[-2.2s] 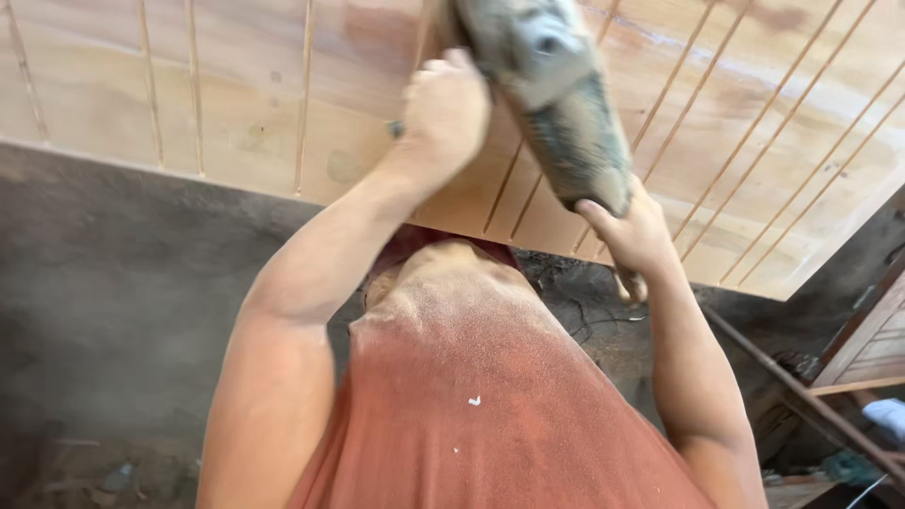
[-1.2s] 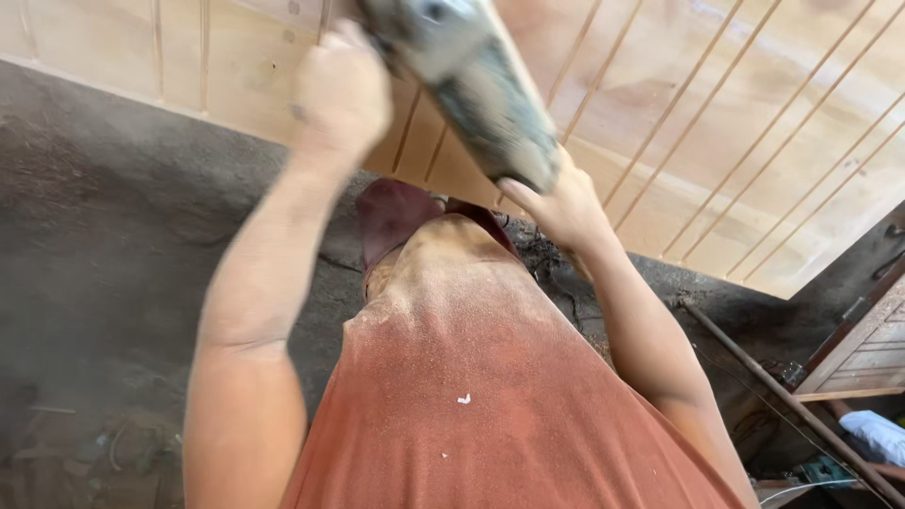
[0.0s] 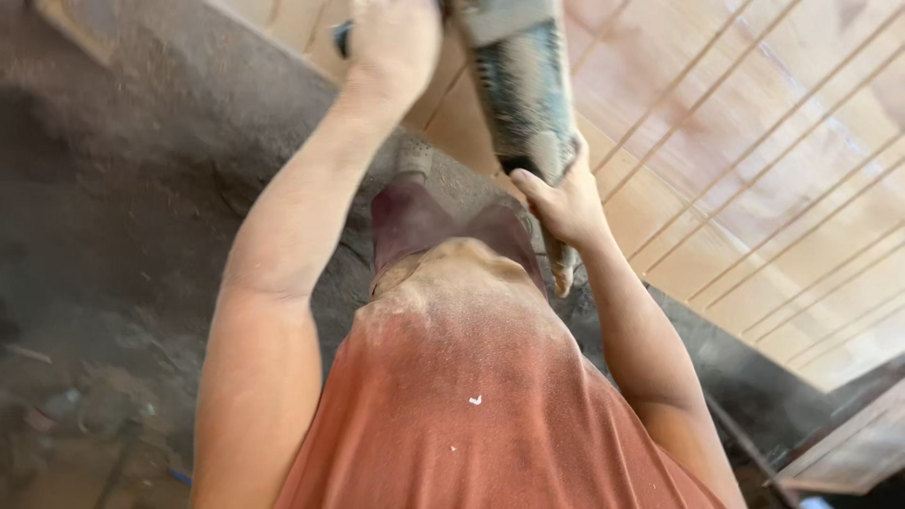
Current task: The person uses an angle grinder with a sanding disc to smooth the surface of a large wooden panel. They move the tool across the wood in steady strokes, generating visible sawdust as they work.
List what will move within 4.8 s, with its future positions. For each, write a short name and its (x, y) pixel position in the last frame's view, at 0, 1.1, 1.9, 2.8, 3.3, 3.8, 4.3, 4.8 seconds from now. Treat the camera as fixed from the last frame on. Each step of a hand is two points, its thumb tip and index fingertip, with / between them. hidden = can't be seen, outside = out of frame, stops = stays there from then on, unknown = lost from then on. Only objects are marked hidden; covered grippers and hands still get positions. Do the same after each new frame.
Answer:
angle grinder with sanding disc: (518, 54) (741, 293) (708, 198) (793, 225) (828, 261) outside (894, 259) (865, 172)
left hand: (425, 21)/(417, 7) (717, 229)/(717, 220) (654, 133)/(656, 118) (774, 160)/(774, 154) (788, 199)/(788, 188) outside (866, 199)/(865, 192) (802, 118)/(810, 101)
right hand: (518, 176)/(576, 123) (676, 346)/(685, 334) (676, 282)/(709, 263) (748, 300)/(765, 288) (794, 326)/(813, 310) (856, 390)/(848, 381) (834, 322)/(840, 309) (846, 266)/(863, 244)

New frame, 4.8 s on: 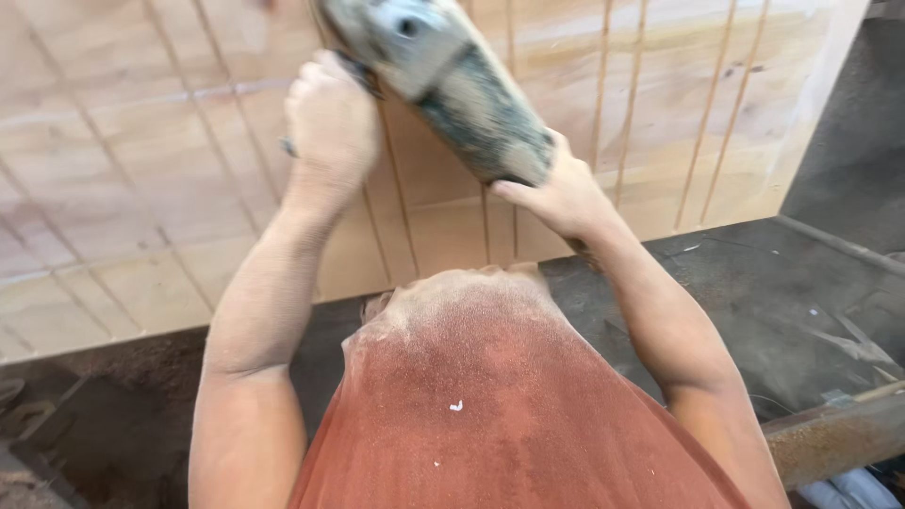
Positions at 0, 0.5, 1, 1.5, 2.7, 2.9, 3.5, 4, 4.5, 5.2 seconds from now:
angle grinder with sanding disc: (452, 82) outside (648, 27) (238, 66) (588, 82) (455, 107) (377, 145) (587, 138) (322, 196) (396, 195)
left hand: (351, 89)/(336, 75) outside outside (167, 99)/(141, 79) (500, 58)/(494, 58) (349, 109)/(343, 114) (279, 167)/(270, 166) (488, 123)/(478, 123) (232, 204)/(225, 206) (294, 184)/(288, 185)
right hand: (501, 189)/(547, 127) (808, 101)/(808, 78) (644, 149)/(646, 135) (342, 165)/(385, 81) (598, 193)/(605, 174) (503, 209)/(523, 168) (438, 223)/(463, 148) (608, 228)/(619, 202) (382, 279)/(418, 213) (422, 282)/(456, 227)

